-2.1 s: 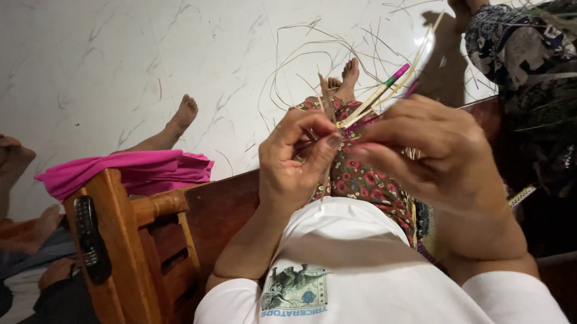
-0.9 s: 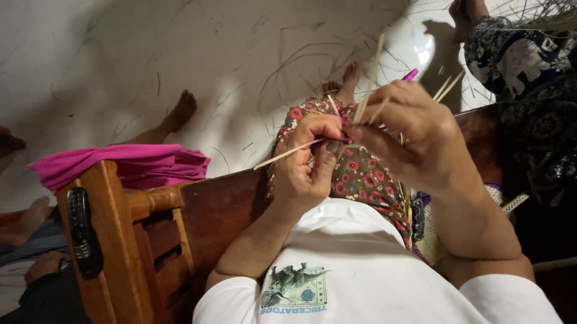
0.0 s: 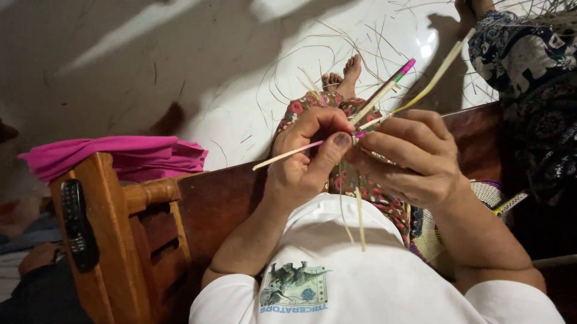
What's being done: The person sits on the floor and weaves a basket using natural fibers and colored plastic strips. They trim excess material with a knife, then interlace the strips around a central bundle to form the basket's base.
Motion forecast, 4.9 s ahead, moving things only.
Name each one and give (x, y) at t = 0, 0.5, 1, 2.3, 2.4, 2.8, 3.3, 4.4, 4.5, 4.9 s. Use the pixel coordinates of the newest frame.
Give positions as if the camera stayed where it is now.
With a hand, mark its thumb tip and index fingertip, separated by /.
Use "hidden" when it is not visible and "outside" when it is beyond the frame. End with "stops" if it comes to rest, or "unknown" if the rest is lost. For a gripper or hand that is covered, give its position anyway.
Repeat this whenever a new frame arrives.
left hand: (344, 136)/(346, 130) (343, 141)/(352, 132) (335, 130)/(338, 130) (348, 134)/(352, 126) (345, 134)/(347, 137) (346, 137)/(348, 125) (342, 143)/(340, 141) (348, 148)/(348, 144) stops
right hand: (350, 153)/(357, 161) (348, 121)/(355, 114) (351, 145)/(342, 140) (371, 131)/(370, 121) (373, 139)/(368, 129) (348, 148)/(354, 138) (378, 134)/(358, 116) (360, 155)/(358, 140) (360, 148)/(357, 142) (357, 132)/(381, 143)

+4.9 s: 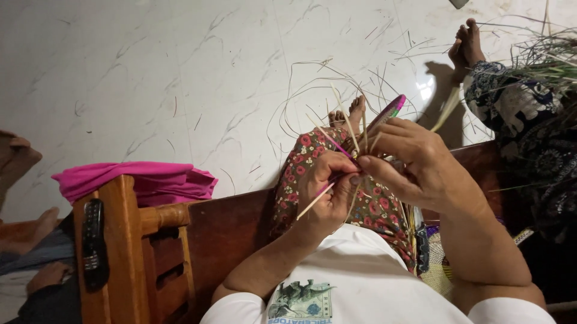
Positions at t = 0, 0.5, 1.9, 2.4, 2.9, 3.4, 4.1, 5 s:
woven straw piece with pink-green rim and loose strips: (361, 151) (364, 152) (376, 157) (356, 162) (311, 163) (312, 165) (319, 165) (320, 165)
left hand: (354, 174)/(351, 171) (353, 171)/(351, 167) (355, 155)/(359, 157) (370, 181)/(365, 167) (308, 163)/(305, 158) (314, 170)/(309, 168) (324, 175)/(322, 166) (328, 173)/(325, 169)
right hand: (360, 160)/(380, 171) (380, 163)/(377, 157) (399, 145)/(399, 140) (396, 164)/(393, 160) (336, 164)/(334, 163) (337, 170)/(334, 172) (346, 171)/(343, 176) (346, 166)/(346, 176)

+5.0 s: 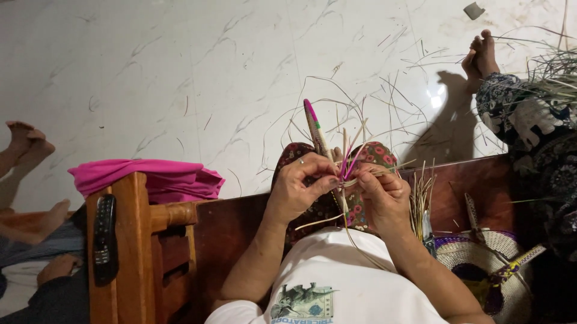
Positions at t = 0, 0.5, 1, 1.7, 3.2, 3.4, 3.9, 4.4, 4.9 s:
left hand: (341, 180)/(339, 175) (347, 174)/(343, 173) (345, 173)/(341, 176) (345, 177)/(340, 171) (347, 172)/(349, 169) (343, 171)/(345, 166) (343, 176)/(339, 165) (325, 161)/(333, 157) (354, 185)/(350, 176)
right hand: (359, 173)/(358, 183) (360, 170)/(360, 180) (359, 172)/(358, 178) (357, 170)/(357, 177) (374, 173)/(371, 174) (371, 171)/(369, 171) (364, 175)/(363, 175) (359, 177)/(359, 175) (352, 181)/(351, 178)

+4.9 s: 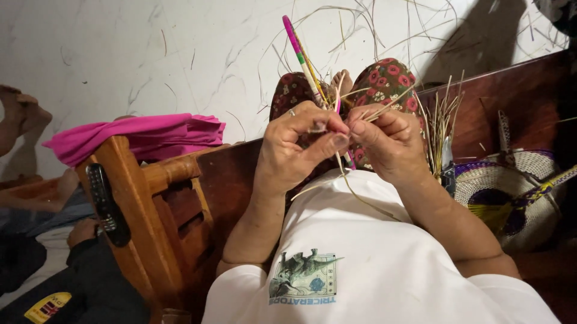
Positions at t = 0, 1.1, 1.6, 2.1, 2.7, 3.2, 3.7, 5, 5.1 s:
woven straw piece with pink-green rim and loose strips: (334, 119) (339, 115) (335, 114) (339, 112) (330, 110) (327, 104) (332, 107) (324, 102) (324, 102)
left hand: (350, 138)/(345, 125) (335, 109)/(338, 112) (330, 109)/(335, 113) (345, 124)/(346, 115) (338, 115)/(333, 125) (335, 112)/(327, 118) (341, 122)/(349, 115) (338, 116)/(335, 113) (337, 117)/(333, 116)
right hand: (353, 124)/(351, 119) (350, 146)/(356, 120) (360, 119)/(358, 117) (355, 116)/(359, 110) (355, 111)/(353, 107) (344, 117)/(339, 111) (348, 101)/(352, 111) (350, 109)/(345, 109) (346, 112)/(342, 112)

